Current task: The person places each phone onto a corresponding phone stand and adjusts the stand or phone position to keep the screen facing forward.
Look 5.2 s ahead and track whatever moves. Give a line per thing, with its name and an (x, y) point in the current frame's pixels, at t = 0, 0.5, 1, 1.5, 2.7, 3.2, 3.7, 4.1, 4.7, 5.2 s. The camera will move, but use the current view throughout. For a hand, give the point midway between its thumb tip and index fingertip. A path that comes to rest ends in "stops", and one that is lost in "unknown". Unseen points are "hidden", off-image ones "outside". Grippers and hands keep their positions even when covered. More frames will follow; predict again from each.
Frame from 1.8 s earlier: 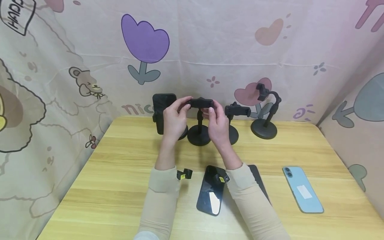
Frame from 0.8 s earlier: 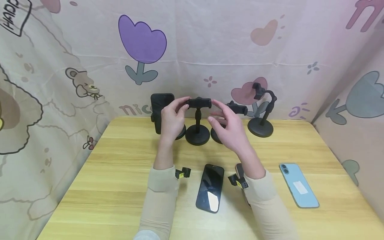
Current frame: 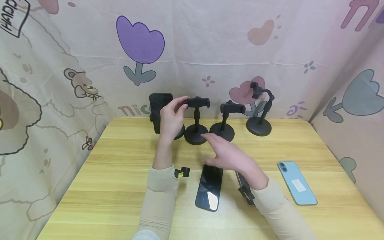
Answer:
black phone: (209, 187) (209, 187) (209, 187) (211, 189) (211, 164) (214, 141) (218, 127) (222, 124) stops
black clamp phone stand: (197, 120) (198, 120) (197, 121) (198, 120) (201, 120) (202, 120) (203, 117) (207, 106) stops
left hand: (183, 101) (184, 101) (184, 101) (183, 101) (184, 101) (184, 101) (184, 101) (186, 98) (216, 120) (216, 120)
right hand: (199, 149) (202, 168) (203, 178) (206, 182) (211, 153) (219, 133) (227, 121) (231, 117) stops

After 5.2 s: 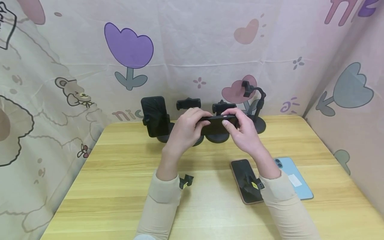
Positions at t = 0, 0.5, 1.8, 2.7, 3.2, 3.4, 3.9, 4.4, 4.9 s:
black phone: (214, 125) (215, 117) (218, 117) (217, 115) (217, 114) (217, 114) (214, 105) (205, 83) (196, 76)
black clamp phone stand: (189, 105) (189, 105) (189, 105) (189, 105) (189, 105) (192, 122) (188, 122) (186, 121) (185, 122)
left hand: (207, 120) (205, 113) (204, 116) (199, 107) (176, 101) stops
right hand: (221, 118) (228, 111) (223, 114) (217, 118) (217, 117) (217, 117) (214, 110) (204, 89) (194, 81)

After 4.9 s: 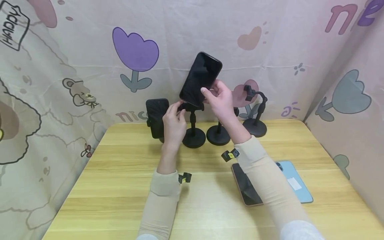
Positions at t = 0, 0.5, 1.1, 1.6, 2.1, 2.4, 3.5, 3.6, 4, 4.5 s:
black phone: (201, 80) (198, 85) (198, 85) (199, 86) (200, 87) (200, 87) (198, 88) (198, 88) (194, 92) (189, 91)
right hand: (199, 84) (197, 87) (198, 83) (198, 85) (198, 86) (199, 86) (198, 86) (197, 86) (194, 89) (190, 90)

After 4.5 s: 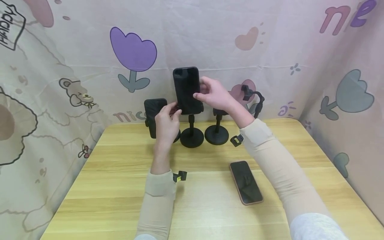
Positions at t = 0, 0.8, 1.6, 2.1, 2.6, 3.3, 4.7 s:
black phone: (188, 91) (190, 91) (190, 92) (190, 97) (190, 100) (190, 102) (189, 105)
right hand: (189, 89) (192, 77) (193, 83) (194, 88) (196, 92) (199, 96) (223, 90)

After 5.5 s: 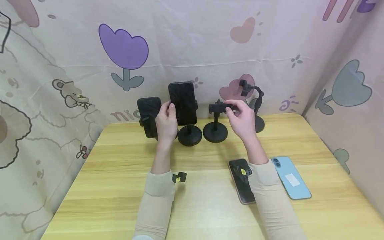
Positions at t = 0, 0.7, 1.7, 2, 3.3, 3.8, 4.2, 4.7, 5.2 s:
black clamp phone stand: (190, 129) (181, 136) stops
left hand: (167, 102) (186, 98) (210, 110) stops
right hand: (223, 104) (224, 106) (223, 111) (224, 111) (225, 109) (228, 127) (224, 153) (229, 169) (231, 175)

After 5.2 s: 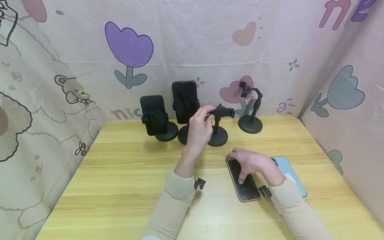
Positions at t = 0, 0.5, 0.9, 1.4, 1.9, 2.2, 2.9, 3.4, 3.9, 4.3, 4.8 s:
phone in pink case: (243, 180) (243, 180) (245, 179) (243, 173) (233, 160) (233, 150) (239, 135) (240, 135) (240, 135) (242, 133) (244, 124)
black clamp phone stand: (217, 124) (217, 124) (217, 124) (217, 123) (217, 124) (217, 124) (218, 122) (223, 113) stops
left hand: (211, 111) (211, 111) (211, 111) (211, 111) (211, 111) (211, 111) (212, 111) (224, 118) (230, 132) (230, 130) (229, 124)
right hand: (231, 174) (230, 174) (232, 172) (231, 163) (229, 150) (232, 141) (245, 126) (246, 125) (246, 125) (249, 122) (253, 119)

